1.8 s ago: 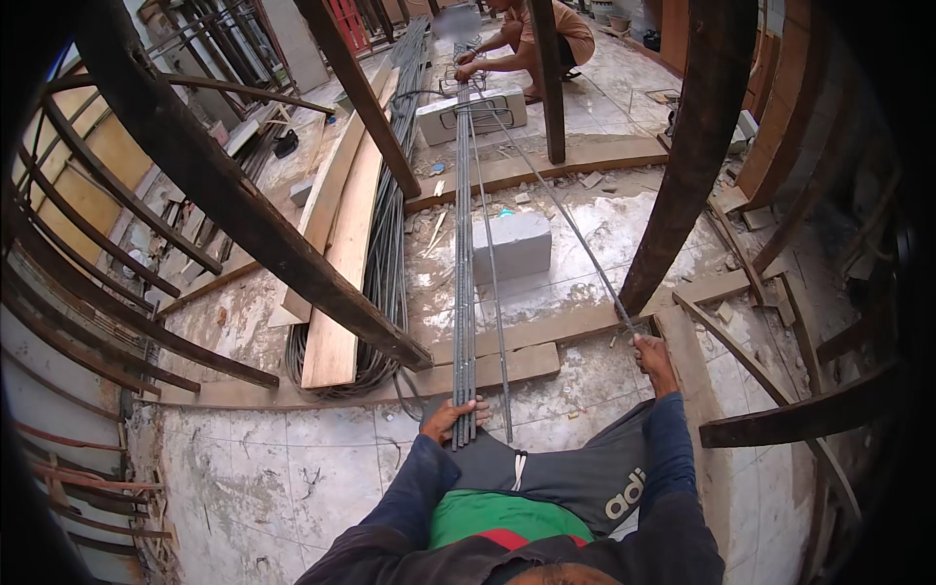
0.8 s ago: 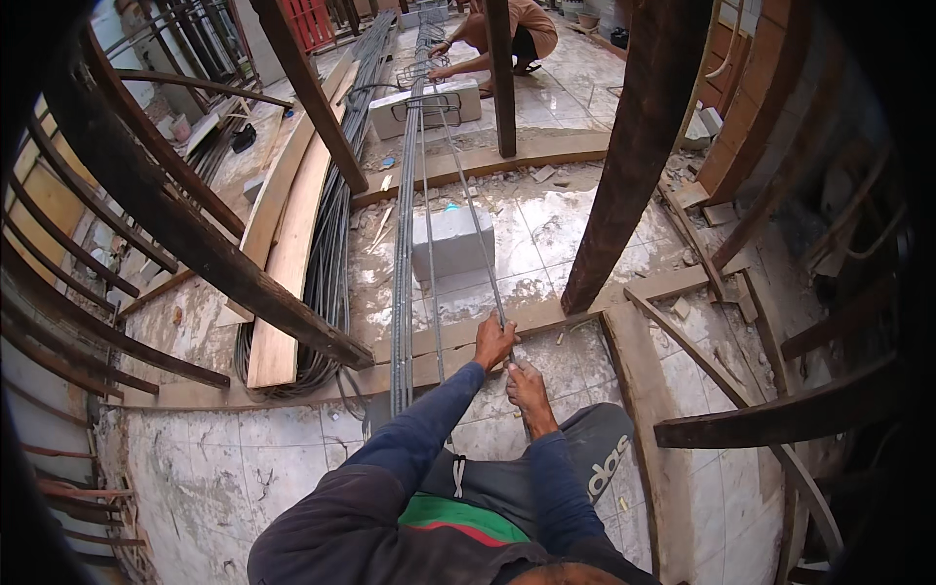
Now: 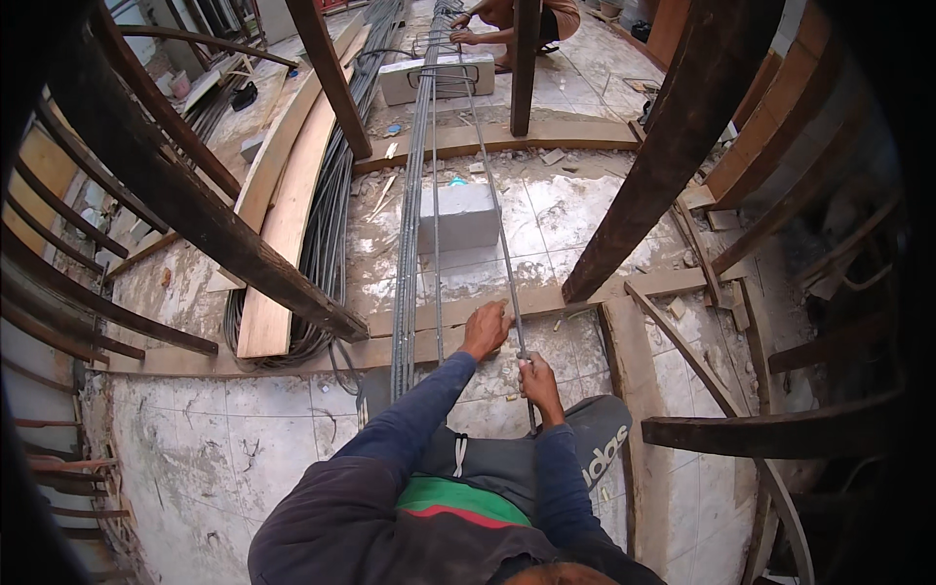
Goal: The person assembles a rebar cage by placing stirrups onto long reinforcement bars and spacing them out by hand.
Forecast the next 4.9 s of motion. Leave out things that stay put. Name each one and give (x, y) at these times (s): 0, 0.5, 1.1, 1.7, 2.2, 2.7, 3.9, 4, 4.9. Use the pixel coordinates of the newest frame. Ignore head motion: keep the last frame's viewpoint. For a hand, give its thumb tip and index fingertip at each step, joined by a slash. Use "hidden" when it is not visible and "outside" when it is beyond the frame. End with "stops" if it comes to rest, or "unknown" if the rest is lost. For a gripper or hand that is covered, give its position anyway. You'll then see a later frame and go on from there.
long steel rebar rod: (500, 222) (494, 226) (509, 227) (498, 227) (494, 230) (493, 227) (473, 248) stops
long steel rebar rod: (437, 222) (459, 227) (480, 232) (465, 242) stops
bundle of long steel rebars: (409, 222) (409, 222) (409, 222) (409, 222) (406, 232) (405, 230) (402, 235) stops
left hand: (510, 321)/(500, 307) (484, 353)/(465, 330) (508, 356)/(490, 326) (455, 349)/(447, 326) (420, 360)/(390, 339) (415, 362)/(412, 361) (418, 362)/(417, 367) (416, 361)/(416, 366) (410, 360)/(409, 365)
right hand: (524, 362)/(524, 357) (515, 368)/(522, 350) (539, 353)/(535, 363) (522, 357)/(517, 366) (521, 360)/(514, 365) (519, 359)/(512, 366) (422, 370)/(435, 368) (418, 371)/(430, 371) (433, 370)/(441, 367)

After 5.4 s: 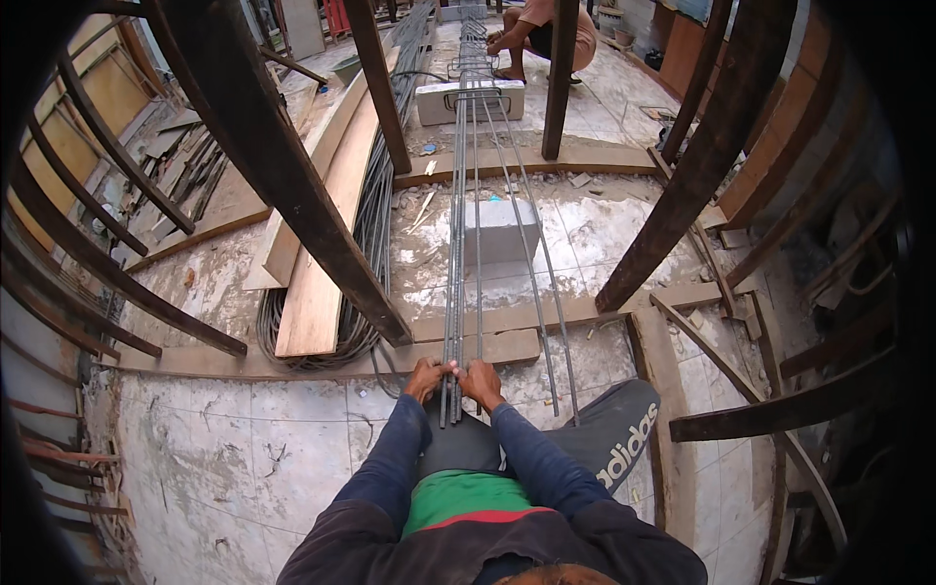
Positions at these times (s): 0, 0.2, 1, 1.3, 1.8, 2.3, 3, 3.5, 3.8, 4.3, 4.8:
bundle of long steel rebars: (456, 238) (463, 238) (463, 259) (464, 273) (464, 276) (465, 282) (462, 281) (462, 246) stops
left hand: (456, 361)/(456, 369) (452, 361)/(451, 369) (456, 376)/(459, 379) (461, 387)/(460, 385) (462, 385)/(466, 386) (452, 379)/(454, 390) (453, 378)/(457, 391) (460, 383)/(462, 387) stops
right hand: (458, 371)/(471, 373) (479, 370)/(491, 372) (471, 383)/(483, 376) (470, 387)/(487, 372) (472, 385)/(476, 388) (475, 386)/(477, 389) (471, 392)/(475, 396) stops

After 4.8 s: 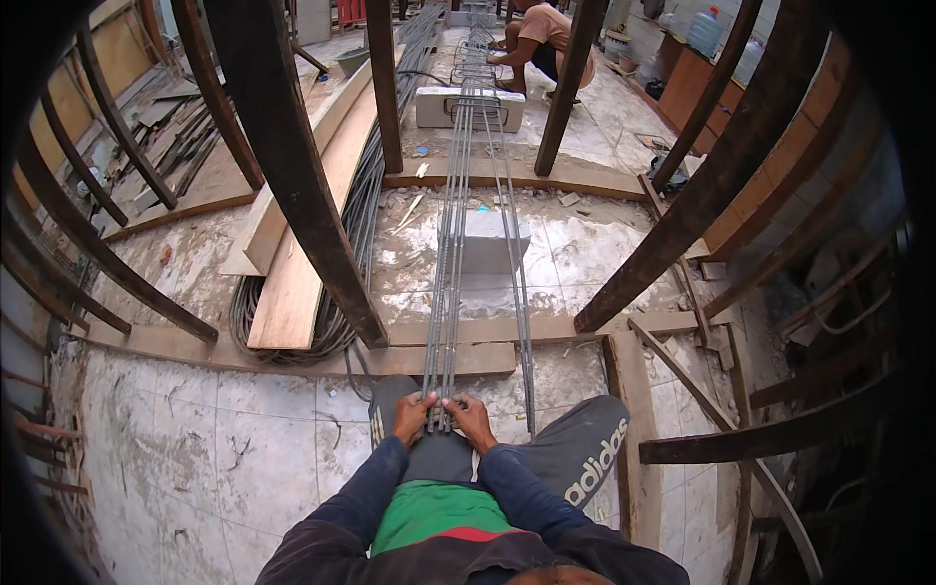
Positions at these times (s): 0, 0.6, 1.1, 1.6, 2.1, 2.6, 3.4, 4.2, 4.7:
long steel rebar rod: (519, 249) (519, 249) (519, 249) (527, 256) (532, 263) (532, 259) (491, 281) stops
long steel rebar rod: (510, 249) (510, 249) (510, 249) (510, 255) (518, 261) (519, 257) (475, 282) stops
bundle of long steel rebars: (452, 249) (451, 253) (451, 253) (451, 250) (451, 250) (452, 249) (446, 276) stops
left hand: (434, 392)/(438, 397) (436, 395)/(439, 399) (438, 400)/(440, 400) (434, 389)/(436, 392) (417, 372)/(420, 373) (427, 368)/(427, 371) (433, 495)/(412, 468) outside (377, 63)/(368, 50)
right hand: (446, 402)/(447, 404) (446, 402)/(446, 404) (469, 384)/(477, 381) (532, 373)/(525, 381) (530, 376)/(527, 380) (535, 376)/(532, 379) (578, 400)/(593, 383) unknown

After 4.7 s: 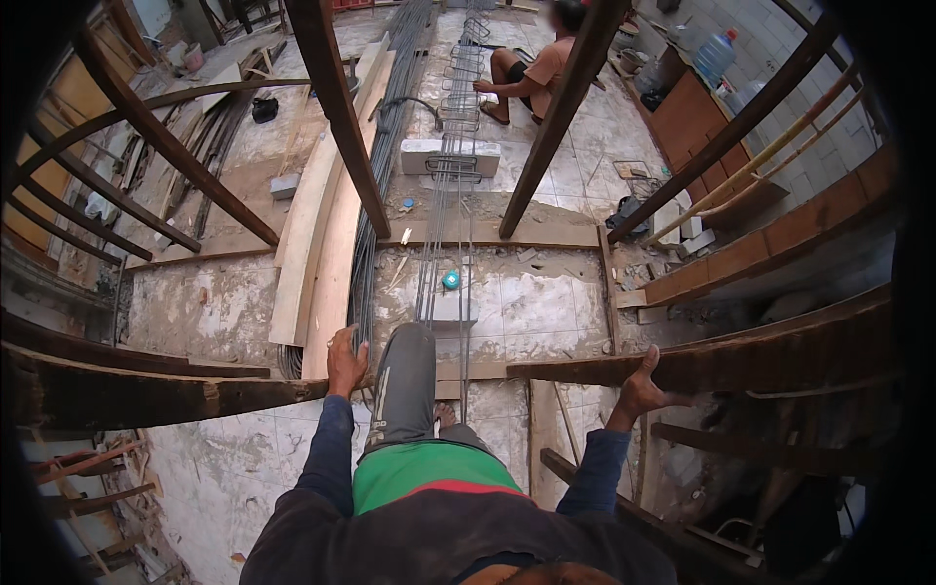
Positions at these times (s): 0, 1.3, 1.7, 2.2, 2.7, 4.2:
left hand: (365, 344)/(357, 327) (416, 132)/(417, 129) (408, 112)/(408, 112) (351, 143)/(342, 138) (351, 175)/(351, 173) (445, 140)/(442, 141)
right hand: (655, 348)/(704, 382) (674, 445)/(679, 490) (648, 399)/(617, 448) (510, 116)/(510, 125) (518, 155)/(520, 161) (475, 144)/(483, 147)

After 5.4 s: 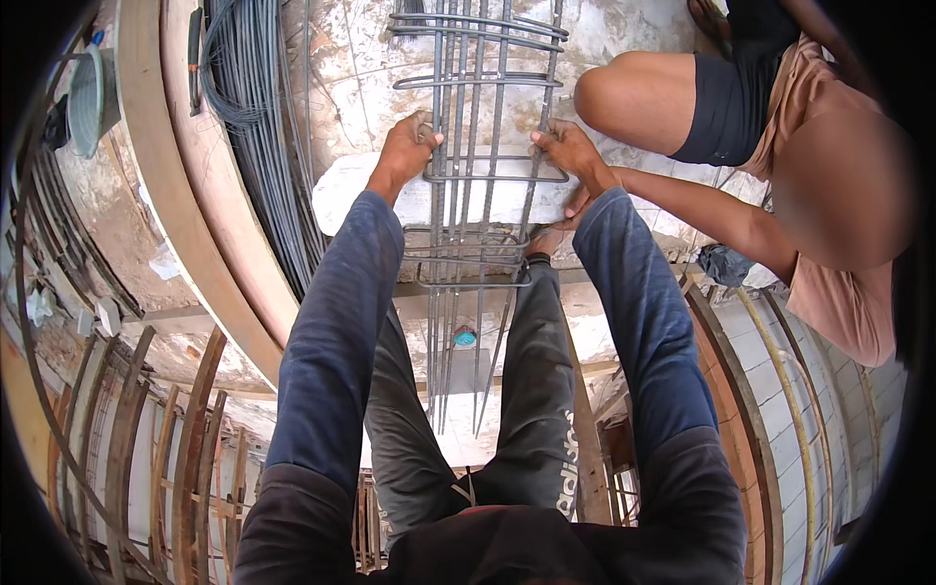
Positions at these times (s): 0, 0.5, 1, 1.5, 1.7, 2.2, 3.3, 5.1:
long steel rebar rod: (538, 161) (532, 180) (515, 187) (747, 409) stops
bundle of long steel rebars: (453, 161) (451, 182) (421, 196) hidden hidden hidden hidden hidden
left hand: (439, 132)/(434, 121) (442, 134)/(424, 113) (445, 136)/(435, 122) (387, 246)/(374, 245) (406, 264)/(398, 259) (406, 261)/(401, 267) (396, 393)/(372, 371) (394, 381)/(367, 365)
right hand: (533, 135)/(533, 139) (537, 135)/(537, 137) (533, 131)/(538, 135) (528, 215)/(542, 221) (527, 270)/(536, 270) (513, 255)/(522, 251) (523, 374)/(555, 349) (524, 376)/(560, 352)

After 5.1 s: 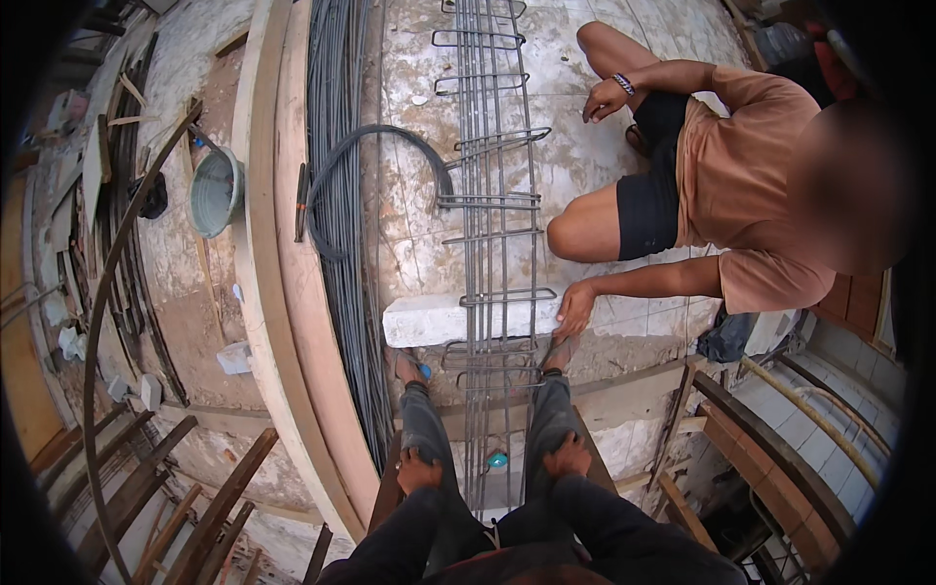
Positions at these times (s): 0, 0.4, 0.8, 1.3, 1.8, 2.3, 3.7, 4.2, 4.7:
left hand: (436, 462)/(413, 449) (431, 452)/(409, 440) (433, 455)/(412, 443) (431, 453)/(409, 441) (430, 451)/(408, 440) (430, 447)/(406, 437) (351, 450)/(347, 440) (284, 474)/(295, 452) (223, 374)/(227, 356)
right hand: (548, 455)/(577, 433) (553, 442)/(581, 422) (554, 446)/(579, 425) (554, 446)/(579, 424) (552, 444)/(578, 425) (550, 441)/(577, 421) (595, 544)/(627, 528) (573, 568)/(598, 558) (507, 465)/(521, 452)

